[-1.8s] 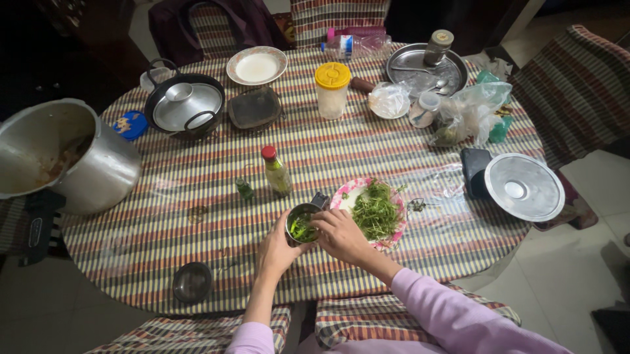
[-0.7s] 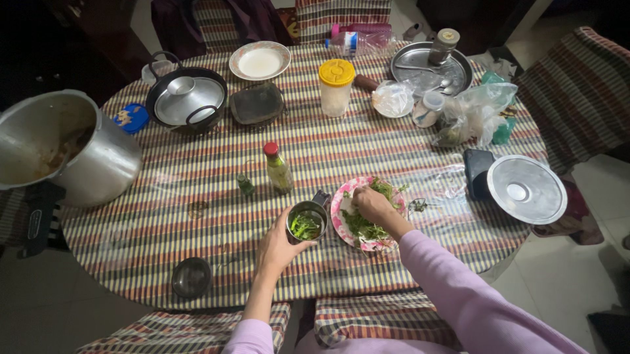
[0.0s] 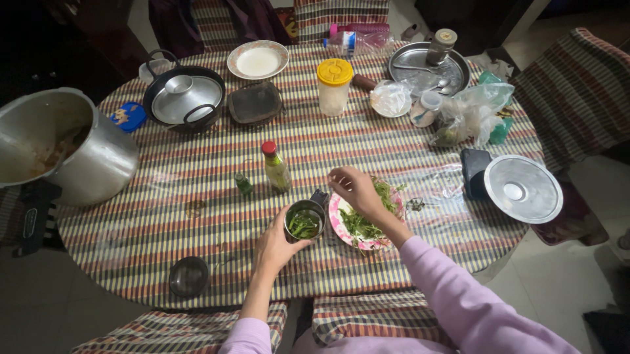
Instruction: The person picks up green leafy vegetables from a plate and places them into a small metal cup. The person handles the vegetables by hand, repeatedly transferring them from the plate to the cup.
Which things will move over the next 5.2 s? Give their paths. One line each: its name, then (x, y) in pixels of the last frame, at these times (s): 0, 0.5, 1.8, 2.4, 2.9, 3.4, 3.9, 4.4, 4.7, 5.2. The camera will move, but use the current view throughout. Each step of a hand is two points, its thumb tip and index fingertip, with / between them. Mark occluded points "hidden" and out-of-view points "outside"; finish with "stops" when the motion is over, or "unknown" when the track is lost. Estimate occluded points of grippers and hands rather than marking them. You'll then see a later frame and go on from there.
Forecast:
pinch of green leaves: (333, 183) (311, 209) hidden hidden hidden hidden hidden hidden hidden hidden
pinch of green leaves: hidden hidden (341, 208) (343, 210) (344, 194) (310, 211) hidden hidden hidden hidden
right hand: (331, 184)/(331, 177) (313, 209)/(311, 198) (340, 210)/(339, 206) (342, 210)/(346, 206) (347, 192)/(351, 188) (318, 215)/(310, 208) (359, 187)/(356, 184) (359, 195)/(357, 192) (355, 192)/(354, 185) (362, 177)/(361, 172)

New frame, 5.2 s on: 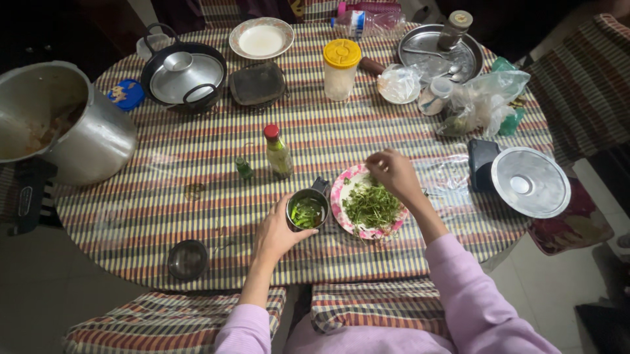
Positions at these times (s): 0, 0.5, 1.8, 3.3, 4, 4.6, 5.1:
leafy green herb sprig: hidden hidden (354, 210) (368, 179) (331, 217) stops
left hand: (315, 232)/(288, 192) (318, 232)/(291, 195) (317, 234)/(291, 195) (318, 235)/(285, 189) (334, 226)/(328, 212) (325, 222)/(326, 213) (320, 225)/(327, 217)
right hand: (368, 167)/(368, 161) (328, 193)/(329, 187) (350, 214)/(353, 215) (366, 172)/(369, 170) (341, 215)/(338, 214) (340, 223)/(335, 213) (347, 228)/(337, 221)

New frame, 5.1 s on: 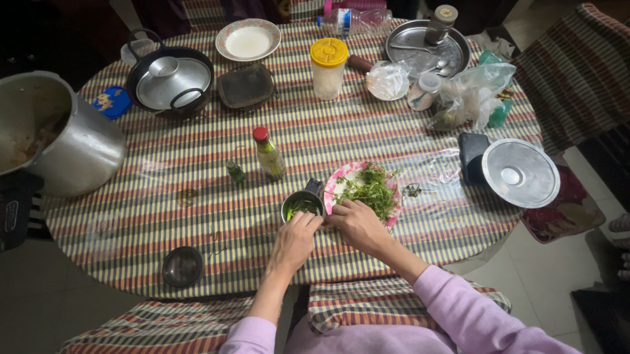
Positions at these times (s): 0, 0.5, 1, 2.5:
left hand: (312, 226)/(319, 217) (310, 227)/(321, 221) (312, 229)/(324, 225) (296, 207)/(297, 200)
right hand: (340, 227)/(329, 221) (343, 229)/(332, 224) (343, 234)/(334, 231) (358, 205)/(358, 202)

